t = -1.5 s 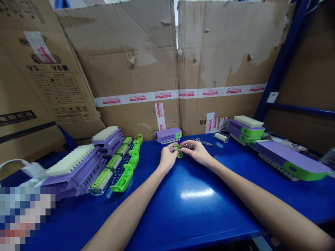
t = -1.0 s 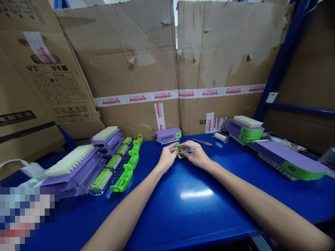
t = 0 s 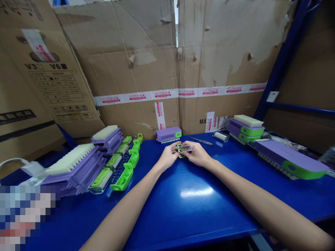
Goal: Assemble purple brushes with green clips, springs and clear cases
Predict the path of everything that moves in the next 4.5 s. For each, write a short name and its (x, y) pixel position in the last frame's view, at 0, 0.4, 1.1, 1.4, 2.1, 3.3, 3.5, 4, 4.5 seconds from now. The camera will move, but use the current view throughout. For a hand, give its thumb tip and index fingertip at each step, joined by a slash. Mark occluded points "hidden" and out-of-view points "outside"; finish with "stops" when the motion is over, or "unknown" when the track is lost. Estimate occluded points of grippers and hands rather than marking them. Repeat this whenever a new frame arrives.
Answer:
green clip: (181, 151) (180, 151) (180, 152) (180, 153) (181, 154) (177, 146) (176, 147) (177, 149) (174, 147)
metal coil spring: (187, 148) (189, 149) (185, 146) (186, 147) (189, 150) (191, 146) (191, 146) (192, 139) (190, 140)
left hand: (182, 154)/(183, 142) (181, 155)/(183, 142) (183, 155)/(186, 144) (185, 154)/(187, 145) (185, 157)/(187, 147) (181, 153)/(178, 142) (181, 153)/(176, 144) (181, 153)/(176, 145) (182, 150)/(175, 141)
right hand: (182, 152)/(179, 150) (182, 152)/(178, 151) (184, 153)/(180, 150) (183, 154)/(180, 150) (185, 155)/(182, 151) (180, 148)/(179, 145) (178, 149)/(179, 145) (179, 148)/(181, 142) (180, 148)/(181, 141)

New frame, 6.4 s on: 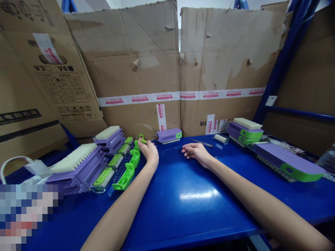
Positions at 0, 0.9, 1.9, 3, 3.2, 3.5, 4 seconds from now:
purple brush with green end: (170, 135) (172, 135) (175, 137) (176, 138) (176, 139) (181, 141) (182, 144)
green clip: (143, 142) (153, 143) (159, 145) (163, 146) (163, 146) (164, 147) (160, 144)
metal coil spring: (152, 139) (160, 139) (164, 143) (171, 146) (172, 147) (173, 149) (169, 146)
left hand: (147, 141)/(142, 136) (163, 141)/(150, 135) (169, 145)/(164, 137) (169, 153)/(173, 140) (169, 153)/(174, 142) (169, 154)/(175, 146) (170, 146)/(169, 140)
right hand: (184, 147)/(182, 148) (184, 148)/(182, 148) (184, 148)/(182, 148) (181, 152)/(178, 141) (181, 153)/(178, 143) (188, 142)/(185, 140) (187, 144)/(186, 140)

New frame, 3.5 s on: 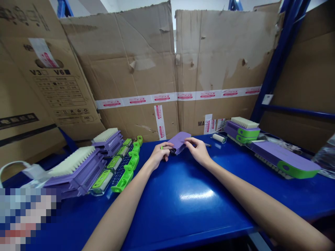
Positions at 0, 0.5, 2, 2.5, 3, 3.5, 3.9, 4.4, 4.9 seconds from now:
left hand: (168, 155)/(173, 147) (168, 147)/(167, 141) (169, 144)/(170, 145) (168, 144)/(168, 146) (169, 145)/(169, 145) (170, 148)/(169, 147) (172, 151)/(168, 147) (164, 141)/(164, 141) (166, 141)/(162, 145)
right hand: (186, 142)/(183, 141) (185, 144)/(184, 141) (184, 153)/(182, 135) (184, 152)/(182, 135) (184, 152)/(181, 135) (184, 152)/(181, 135) (184, 151)/(182, 135) (182, 152)/(181, 134) (189, 140)/(189, 132)

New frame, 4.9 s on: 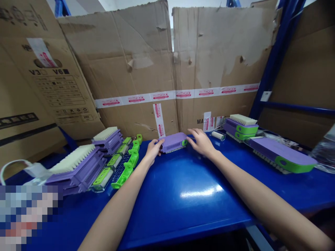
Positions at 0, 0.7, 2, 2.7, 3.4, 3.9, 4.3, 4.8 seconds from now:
purple brush with green end: (173, 143) (172, 141) (168, 142) (165, 144) stops
cream-colored block: (218, 135) (216, 133) (204, 137) (198, 133) (184, 143) stops
clear plastic case: (216, 143) hidden (201, 138) (204, 144) stops
left hand: (165, 139)/(162, 143) (167, 143)/(167, 140) (173, 148)/(170, 140) (175, 151)/(169, 136) stops
right hand: (188, 138)/(187, 130) (217, 136)/(217, 133) (199, 141)/(201, 131) (197, 131)/(193, 127) (184, 139)/(185, 134) (184, 140)/(186, 134) (181, 144)/(184, 136) (182, 146)/(183, 132)

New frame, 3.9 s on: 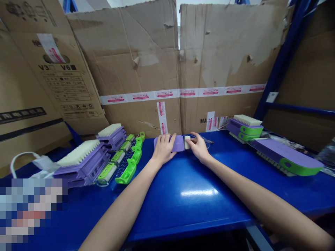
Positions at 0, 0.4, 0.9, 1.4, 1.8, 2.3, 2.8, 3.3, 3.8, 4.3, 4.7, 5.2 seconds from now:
cream-colored block: (187, 142) (187, 141) (187, 141) (187, 142) (186, 142) (186, 142) (185, 143) (184, 142) (181, 137) (183, 140) (186, 144) (187, 145)
clear plastic case: (208, 144) (208, 144) (208, 144) (208, 144) (208, 144) (208, 144) (205, 141) (202, 140) (201, 139) (187, 146) stops
right hand: (187, 138)/(189, 132) (184, 142)/(187, 134) (184, 145)/(186, 130) (186, 145)/(186, 130) (188, 135)/(183, 135) (186, 136)/(180, 139) (186, 136)/(181, 140) (194, 130)/(190, 132) (201, 143)/(204, 135) (189, 140)/(192, 126) (186, 140)/(190, 126) (184, 143)/(187, 128)

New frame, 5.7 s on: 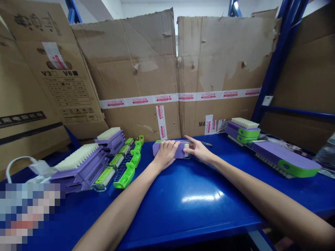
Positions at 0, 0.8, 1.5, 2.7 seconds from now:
purple brush with green end: (169, 149) (172, 146) (173, 141) (181, 140)
cream-colored block: (186, 149) (187, 145) (181, 130) (174, 128)
clear plastic case: (187, 150) (188, 145) (182, 129) (173, 128)
left hand: (174, 153)/(179, 142) (180, 154)/(176, 138) (174, 145)/(169, 138) (176, 143)/(180, 140)
right hand: (183, 150)/(182, 135) (184, 142)/(186, 137) (185, 139)/(189, 129) (179, 151)/(188, 129)

